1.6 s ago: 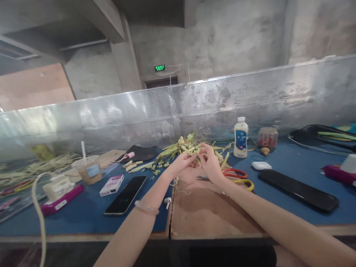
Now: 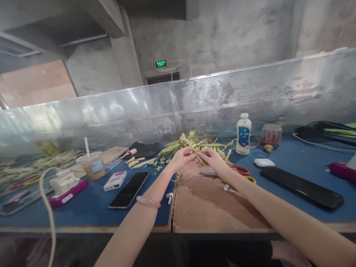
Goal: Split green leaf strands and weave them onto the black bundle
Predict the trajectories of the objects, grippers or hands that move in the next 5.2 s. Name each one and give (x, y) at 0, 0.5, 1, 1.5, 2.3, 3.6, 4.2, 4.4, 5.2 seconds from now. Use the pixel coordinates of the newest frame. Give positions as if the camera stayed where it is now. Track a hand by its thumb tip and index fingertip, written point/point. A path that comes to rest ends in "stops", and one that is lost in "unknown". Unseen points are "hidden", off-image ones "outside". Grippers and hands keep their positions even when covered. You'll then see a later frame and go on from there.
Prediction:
right hand: (198, 154)/(200, 155) (197, 161)/(197, 159) (197, 162)/(195, 157) (198, 160)/(198, 155) (196, 161)/(197, 154) (197, 156)/(199, 158) (196, 159)/(197, 158) stops

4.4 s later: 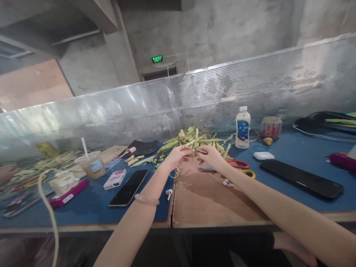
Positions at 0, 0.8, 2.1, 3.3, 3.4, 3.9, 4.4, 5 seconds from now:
right hand: (196, 155)/(196, 155) (197, 155)/(195, 153) (195, 150)/(197, 153) (197, 148)/(201, 156) (197, 147)/(201, 155) (197, 147)/(199, 152) (198, 148)/(200, 153) (200, 151)/(204, 157)

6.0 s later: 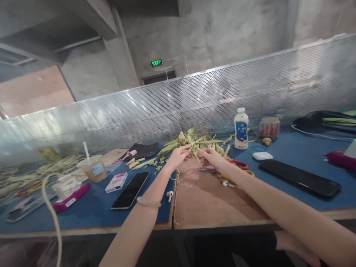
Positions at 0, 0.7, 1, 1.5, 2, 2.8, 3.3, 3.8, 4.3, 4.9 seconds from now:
woven green leaf piece: (195, 151) (189, 154) (188, 152) (187, 155) (188, 156) (189, 155) (190, 153) (190, 152) (191, 153) (195, 151)
left hand: (190, 153)/(192, 147) (191, 149)/(193, 154) (195, 153)/(192, 158) (193, 152)/(191, 158) (192, 151)/(190, 156) (193, 150)/(192, 156) (193, 147)/(193, 148) (191, 147)/(194, 146) (192, 147)/(193, 146) (195, 152)/(195, 151)
right hand: (197, 150)/(198, 156) (192, 160)/(194, 159) (191, 161)/(192, 160) (191, 163)/(192, 165) (192, 164)/(194, 164) (196, 165)/(194, 162) (189, 160)/(190, 156) (189, 160)/(191, 156) (190, 160)/(192, 157) (195, 151)/(198, 152)

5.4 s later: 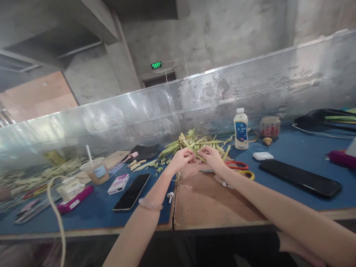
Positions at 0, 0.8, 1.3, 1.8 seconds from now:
woven green leaf piece: (196, 154) (199, 152) (193, 159) (191, 161)
left hand: (196, 156)/(195, 157) (160, 147)/(163, 145) (174, 162)/(174, 161) (179, 165)/(177, 166)

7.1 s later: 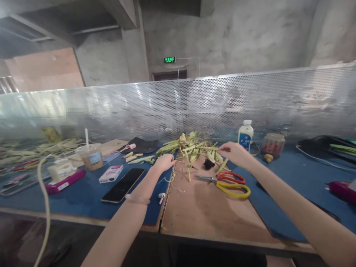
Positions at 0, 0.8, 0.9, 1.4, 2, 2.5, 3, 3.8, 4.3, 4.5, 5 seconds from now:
red and yellow scissors: (225, 182) (225, 182) (225, 182) (225, 182) (225, 182) (225, 182) (228, 186) (219, 157) (217, 168) stops
long pale leaf strip: hidden (222, 154) (223, 152) (193, 169) (191, 180) (190, 181) (188, 181) hidden hidden hidden hidden
left hand: (177, 162)/(173, 165) (183, 157)/(180, 161) (184, 156)/(181, 160) (193, 154)/(197, 163) (199, 163)/(199, 164) (200, 167)/(198, 169) (195, 161)/(193, 163) (191, 157)/(188, 158) (192, 152)/(193, 156) stops

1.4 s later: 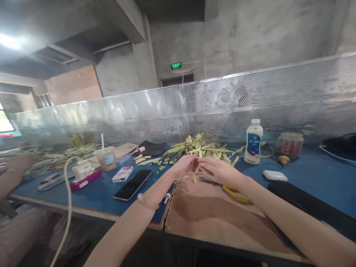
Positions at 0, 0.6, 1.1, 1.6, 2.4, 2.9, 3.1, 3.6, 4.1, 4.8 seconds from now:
red and yellow scissors: (233, 191) (233, 191) (233, 191) (233, 187) (224, 157) (221, 168) (220, 169) (219, 169) stops
long pale leaf strip: (197, 169) (195, 180) (194, 181) (193, 182) hidden hidden hidden hidden hidden hidden
left hand: (197, 154)/(202, 163) (203, 163)/(203, 164) (204, 167)/(203, 169) (200, 162)/(198, 163) (195, 157)/(193, 158) (196, 153)/(197, 157) (195, 153)/(196, 157) (197, 155)/(197, 158) stops
right hand: (205, 169)/(199, 168) (210, 154)/(208, 161) (204, 162)/(206, 168) (233, 189)/(241, 182) (223, 162)/(227, 154) (212, 169)/(219, 168) (210, 170)/(216, 170) (210, 170)/(214, 171) stops

